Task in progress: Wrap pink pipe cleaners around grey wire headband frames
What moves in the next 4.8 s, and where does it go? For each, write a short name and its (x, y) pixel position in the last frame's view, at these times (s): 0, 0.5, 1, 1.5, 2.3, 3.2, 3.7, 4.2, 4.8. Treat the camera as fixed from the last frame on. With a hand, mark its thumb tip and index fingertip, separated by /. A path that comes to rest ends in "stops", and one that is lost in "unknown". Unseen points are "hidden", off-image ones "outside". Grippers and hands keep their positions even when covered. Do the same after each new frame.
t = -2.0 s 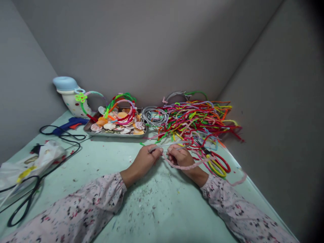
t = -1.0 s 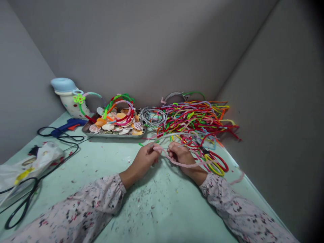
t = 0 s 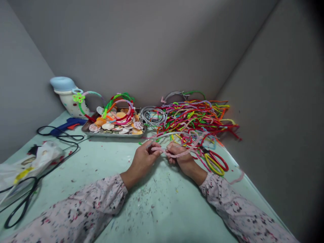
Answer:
grey wire headband frame: (171, 134) (172, 134) (171, 135) (170, 139) (170, 140) (169, 147) (168, 142) (166, 138) (166, 146)
pink pipe cleaner: (185, 153) (185, 151) (183, 145) (184, 145) (184, 144) (177, 147) (181, 146) (176, 141) (173, 141)
right hand: (167, 147)/(168, 154) (167, 147)/(168, 154) (168, 148)/(168, 153) (167, 148)/(166, 155) (167, 148)/(166, 155) (166, 148)/(165, 159) (166, 148)/(166, 157) (165, 150)/(162, 148) (166, 149)/(162, 144)

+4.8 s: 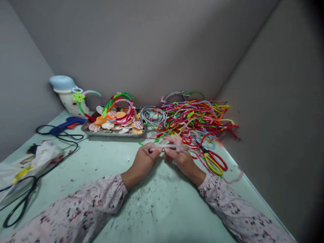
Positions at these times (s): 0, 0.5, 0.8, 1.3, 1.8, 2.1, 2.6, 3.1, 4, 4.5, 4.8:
grey wire headband frame: (166, 146) (166, 141) (169, 149) (170, 150) (168, 147) (169, 152) (165, 154) (169, 155) (167, 154) (169, 157) (170, 156)
pink pipe cleaner: (173, 140) (169, 128) (167, 125) (172, 128) (172, 129) (168, 131) (163, 134) (164, 133) (159, 133) (163, 132) (161, 132)
left hand: (163, 149)/(160, 154) (163, 151)/(160, 157) (162, 150)/(158, 156) (163, 153)/(160, 160) (163, 154)/(162, 158) (162, 154)/(159, 160) stops
right hand: (166, 148)/(162, 143) (165, 151)/(162, 142) (168, 150)/(169, 140) (167, 152)/(165, 159) (167, 154)/(166, 161) (166, 155)/(165, 162) (165, 157)/(164, 164) (167, 157)/(165, 162) (166, 158)/(165, 164) (170, 155)/(168, 161) (169, 157)/(167, 162)

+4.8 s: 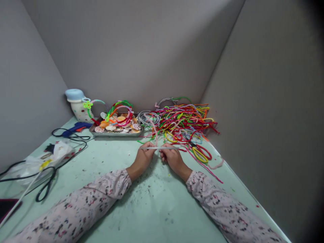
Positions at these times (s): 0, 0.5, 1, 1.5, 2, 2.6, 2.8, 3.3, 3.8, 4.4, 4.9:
grey wire headband frame: (163, 148) (160, 153) (164, 142) (164, 143) (164, 145) (164, 148) (164, 149) (164, 148) (164, 152) (169, 142) (169, 145)
pink pipe cleaner: (155, 130) (155, 130) (160, 127) (159, 127) (160, 129) (161, 131) (161, 129) (161, 133) (161, 134) (161, 140) (159, 142)
left hand: (156, 148)/(155, 152) (156, 147)/(154, 151) (158, 147)/(158, 144) (158, 147)/(160, 145) (158, 146)/(159, 144) (158, 146)/(160, 145) (157, 146)/(160, 143) (157, 146)/(159, 144) (157, 146)/(159, 145) (161, 146)/(161, 141) (160, 145)/(161, 145)

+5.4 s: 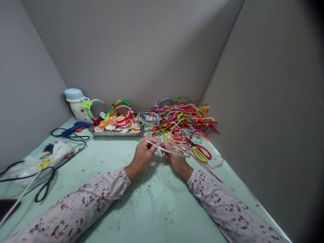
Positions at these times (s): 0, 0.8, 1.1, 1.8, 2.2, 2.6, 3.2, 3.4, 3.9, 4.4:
grey wire headband frame: (169, 152) (168, 158) (167, 161) (189, 127) (183, 130) (179, 130) (173, 127) (174, 128) (171, 131) (171, 131)
pink pipe cleaner: (158, 142) (158, 142) (159, 143) (170, 140) (172, 143) (156, 167) (155, 171) stops
left hand: (159, 143)/(161, 144) (160, 143)/(161, 146) (161, 144)/(160, 146) (161, 144)/(165, 140) (156, 139)/(159, 137) (163, 147)/(162, 148) (156, 147)/(157, 149) (156, 148)/(157, 150) (158, 148)/(157, 152) (159, 146)/(155, 153)
right hand: (166, 142)/(162, 148) (165, 143)/(163, 147) (165, 144)/(162, 148) (175, 137)/(175, 141) (180, 135)/(181, 139) (166, 142)/(167, 147) (163, 145)/(163, 150) stops

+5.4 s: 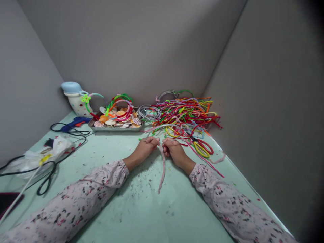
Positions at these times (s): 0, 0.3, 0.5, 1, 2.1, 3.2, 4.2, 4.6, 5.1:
grey wire headband frame: (168, 125) (168, 124) (168, 124) (168, 123) (167, 123) (167, 123) (167, 126) (167, 128) (166, 131)
pink pipe cleaner: (164, 166) (165, 166) (165, 167) (167, 169) (165, 164) (167, 165) (174, 155) (177, 146) (173, 135)
left hand: (160, 138)/(156, 146) (159, 139)/(156, 147) (160, 140)/(156, 147) (161, 141)/(155, 148) (158, 145)/(159, 142) (159, 144)/(160, 142) stops

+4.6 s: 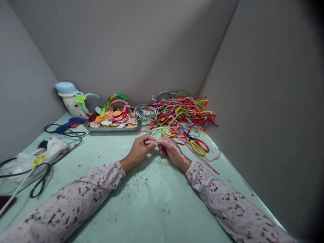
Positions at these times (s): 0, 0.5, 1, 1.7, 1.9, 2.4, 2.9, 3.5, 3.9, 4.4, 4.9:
grey wire headband frame: (164, 128) (163, 131) (161, 136) (161, 129) (160, 129) (159, 130) (159, 129) (158, 128) (156, 135) (158, 140) (160, 139)
pink pipe cleaner: (173, 146) (170, 134) (167, 130) (165, 131) (163, 132) (160, 135) (158, 134) (158, 135) (161, 128) (162, 128) (164, 126)
right hand: (160, 140)/(160, 147) (159, 141)/(159, 147) (159, 141)/(159, 147) (159, 140)/(159, 146) (158, 140)/(158, 146) (158, 141)/(157, 147) (160, 139)/(159, 146) (159, 141)/(157, 132) (162, 138)/(161, 136) (161, 140)/(158, 147) (160, 140)/(159, 147)

